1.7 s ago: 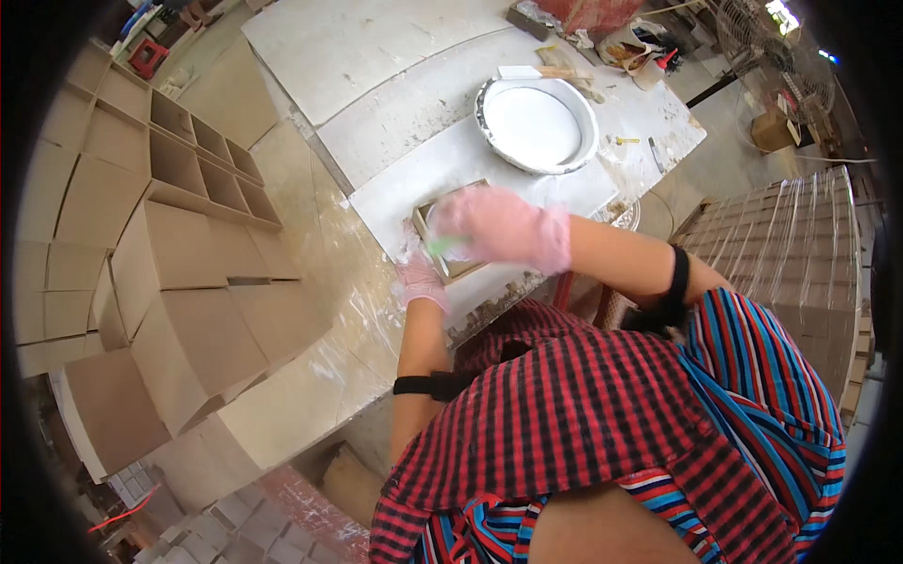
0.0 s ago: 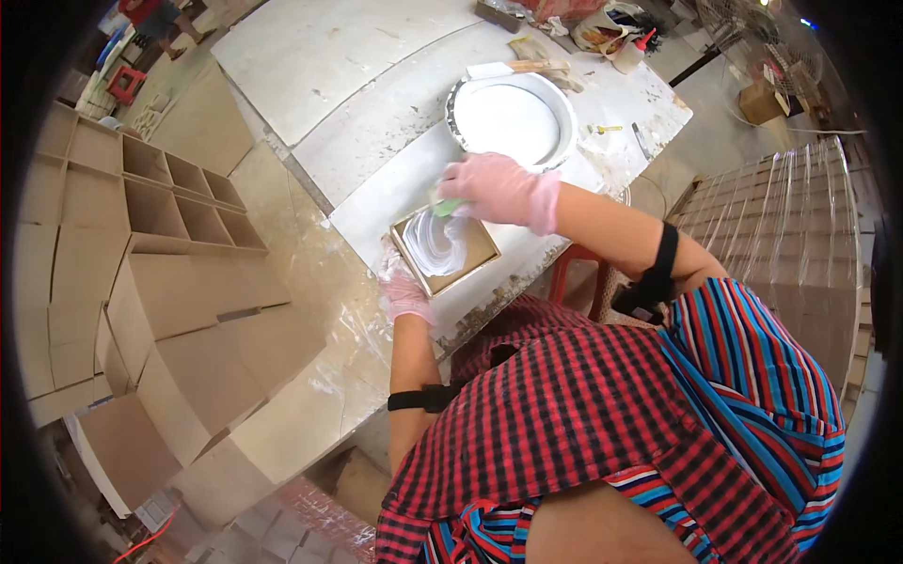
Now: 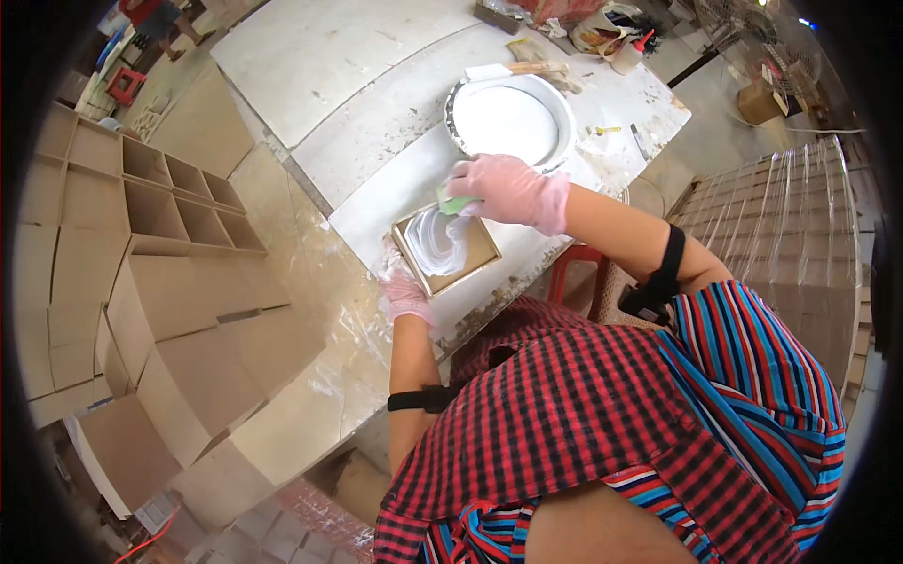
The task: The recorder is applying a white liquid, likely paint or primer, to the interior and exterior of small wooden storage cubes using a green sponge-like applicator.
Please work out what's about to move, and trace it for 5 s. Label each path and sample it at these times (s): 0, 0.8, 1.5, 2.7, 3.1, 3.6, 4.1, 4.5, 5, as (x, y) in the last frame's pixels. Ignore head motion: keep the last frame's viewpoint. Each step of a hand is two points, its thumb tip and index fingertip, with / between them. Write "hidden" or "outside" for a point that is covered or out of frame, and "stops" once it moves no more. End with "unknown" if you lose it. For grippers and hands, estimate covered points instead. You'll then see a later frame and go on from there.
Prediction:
small wooden cube box: (443, 245) (440, 242) (438, 232) (435, 263) (438, 260) (439, 258) (430, 252) (446, 242) (444, 241)
green sponge applicator: (454, 203) (507, 269) (430, 277) (419, 244) (424, 247) (428, 255) (443, 301) (452, 286) (445, 285)
left hand: (412, 295)/(404, 271) (412, 298)/(404, 260) (414, 298)/(400, 263) (404, 261)/(392, 244) (392, 247)/(399, 239) (396, 252)/(395, 242) (413, 281)/(400, 258) (430, 299)/(419, 262) (425, 293)/(412, 261)
right hand: (466, 211)/(450, 202) (512, 269)/(497, 252) (440, 282)/(432, 265) (437, 239)/(419, 226) (440, 241)/(414, 234) (444, 239)/(419, 236) (464, 289)/(434, 288) (476, 280)/(444, 277) (472, 289)/(441, 276)

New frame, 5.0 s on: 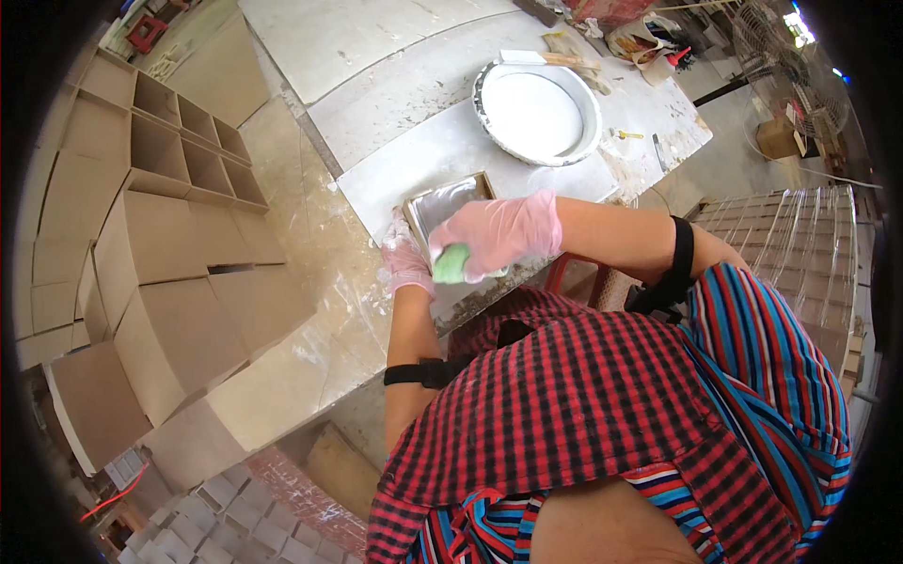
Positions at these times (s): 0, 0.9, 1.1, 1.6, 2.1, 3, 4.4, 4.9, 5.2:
small wooden cube box: (449, 220) (464, 211) (465, 214) (458, 215) (464, 210) (470, 210) (454, 220) (453, 223) (458, 233)
green sponge applicator: (450, 264) (492, 192) (513, 245) (497, 204) (493, 173) (500, 192) (499, 240) (495, 241) (455, 202)
left hand: (423, 271)/(414, 238) (414, 223)/(405, 199) (422, 214)/(405, 196) (402, 196)/(416, 204) (406, 204)/(410, 207) (408, 191)/(417, 202) (412, 222)/(409, 211) stops
right hand: (478, 270)/(447, 253) (508, 181)/(488, 181) (531, 222)/(507, 226) (519, 204)/(493, 206) (515, 172)/(489, 171) (524, 188)/(513, 179) (511, 242)/(487, 244) (511, 242)/(490, 245) (469, 216)/(449, 203)

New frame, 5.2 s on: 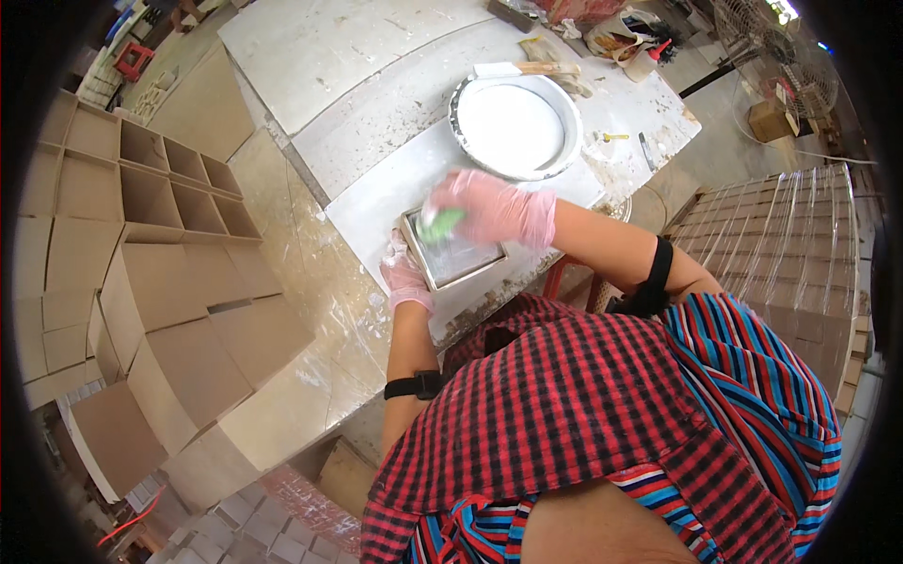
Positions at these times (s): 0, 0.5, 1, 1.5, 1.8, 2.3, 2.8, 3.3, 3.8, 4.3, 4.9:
small wooden cube box: (451, 247) (452, 249) (447, 233) (443, 246) (444, 245) (435, 244) (398, 246) (406, 243) stops
green sponge applicator: (440, 224) (444, 238) (474, 278) (441, 208) (485, 188) (540, 209) (468, 188) (427, 226) (463, 246) (426, 286) (474, 228)
left hand: (402, 241)/(403, 229) (404, 273)/(401, 243) (402, 237)/(410, 232) (410, 249)/(407, 233) (394, 240)/(394, 234) (374, 233)/(393, 224) (450, 275)/(419, 251) (427, 285)/(355, 239) (429, 281)/(358, 233) (424, 290)/(356, 239) (430, 289)/(353, 239)
right hand: (455, 238)/(434, 226) (457, 256)/(437, 248) (497, 274)/(473, 281) (465, 215)/(445, 211) (488, 206)/(470, 193) (542, 229)/(523, 201) (470, 200)/(459, 179) (437, 229)/(426, 215) (474, 253)/(459, 236) (452, 280)/(433, 281) (479, 233)/(462, 222)

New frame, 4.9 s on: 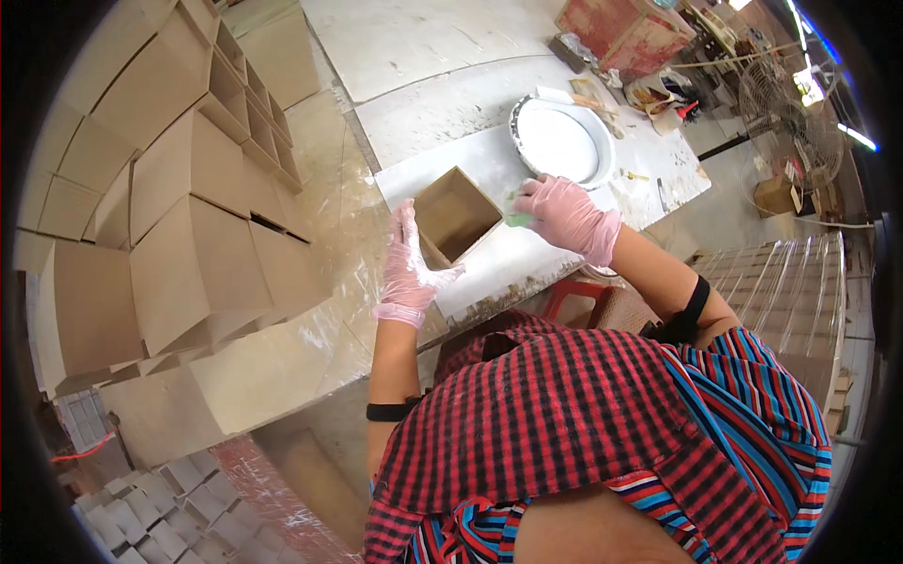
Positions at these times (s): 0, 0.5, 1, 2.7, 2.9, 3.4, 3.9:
small wooden cube box: (454, 217) (450, 213) (451, 215) (443, 229) (443, 233) (457, 216) (412, 244)
green sponge applicator: (519, 216) (438, 275) (458, 283) (488, 205) (454, 186) (573, 186) (584, 164)
left hand: (462, 268)/(404, 200) (453, 254)/(414, 216) (457, 250)/(409, 213) (417, 236)/(388, 226) (416, 236)/(388, 225) (432, 211)/(404, 189) (430, 230)/(434, 238)
right hand: (523, 221)/(509, 209) (455, 265)/(443, 257) (471, 267)/(462, 259) (498, 205)/(485, 199) (470, 192)/(460, 185) (577, 172)/(557, 164) (592, 163)/(584, 147)

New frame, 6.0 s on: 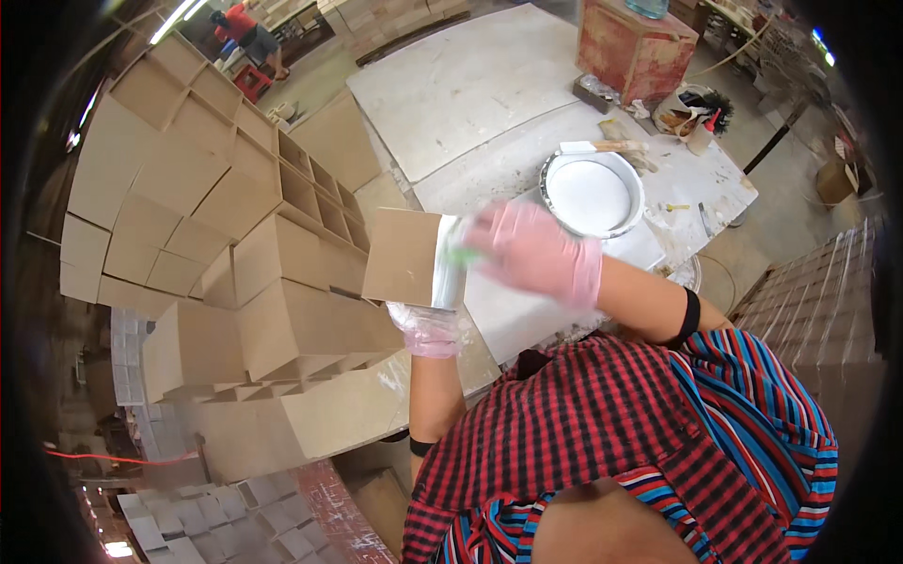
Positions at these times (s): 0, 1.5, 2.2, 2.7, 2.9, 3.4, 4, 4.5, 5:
small wooden cube box: (416, 259) (432, 240) (492, 266) (489, 280) (477, 290) (457, 282) (437, 274) (456, 269) (453, 272)
green sponge applicator: (460, 254) (514, 219) (438, 198) (420, 210) (438, 312) (465, 229) (487, 319) (474, 349) (465, 360)
left hand: (385, 268)/(407, 238) (387, 244)/(421, 207) (462, 261)/(469, 229) (451, 258)/(468, 232) (435, 257)/(450, 233) (463, 270)/(452, 238) (413, 260)/(440, 233) (449, 278)/(459, 256) (431, 282)/(451, 262)
right hand: (481, 283)/(462, 275) (532, 223)/(520, 204) (461, 231)/(441, 217) (442, 239)/(423, 230) (450, 287)/(429, 282) (490, 238)/(467, 227) (507, 304)/(483, 296) (482, 327)/(457, 324) (473, 332)/(453, 329)

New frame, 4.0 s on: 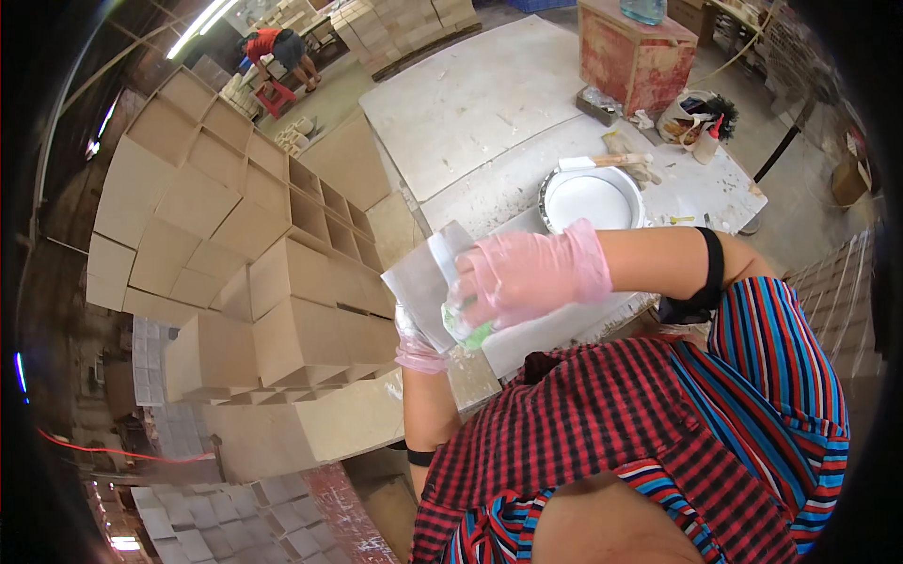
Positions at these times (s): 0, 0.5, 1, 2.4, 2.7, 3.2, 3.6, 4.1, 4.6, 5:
small wooden cube box: (435, 286) (453, 281) (453, 284) (474, 306) (473, 298) (449, 288) (426, 277) (411, 278) (420, 274) (433, 280)
green sponge applicator: (470, 327) (459, 354) (450, 362) (430, 328) (443, 188) (493, 200) (472, 258) (449, 330) (469, 236) (485, 228)
left hand: (413, 273)/(438, 249) (446, 290)/(456, 270) (433, 293)/(452, 274) (424, 288)/(440, 273) (426, 290)/(453, 272) (428, 296)/(440, 273) (457, 269)/(439, 251) (380, 295)/(405, 263) (384, 288)/(408, 255) (388, 283)/(412, 253)
right hand: (489, 315)/(467, 307) (467, 334)/(444, 331) (459, 338)/(441, 335) (450, 316)/(430, 308) (444, 203)/(417, 184) (492, 189)/(482, 174) (478, 269)/(463, 251) (469, 310)/(458, 295) (476, 249)/(468, 230) (491, 237)/(478, 226)

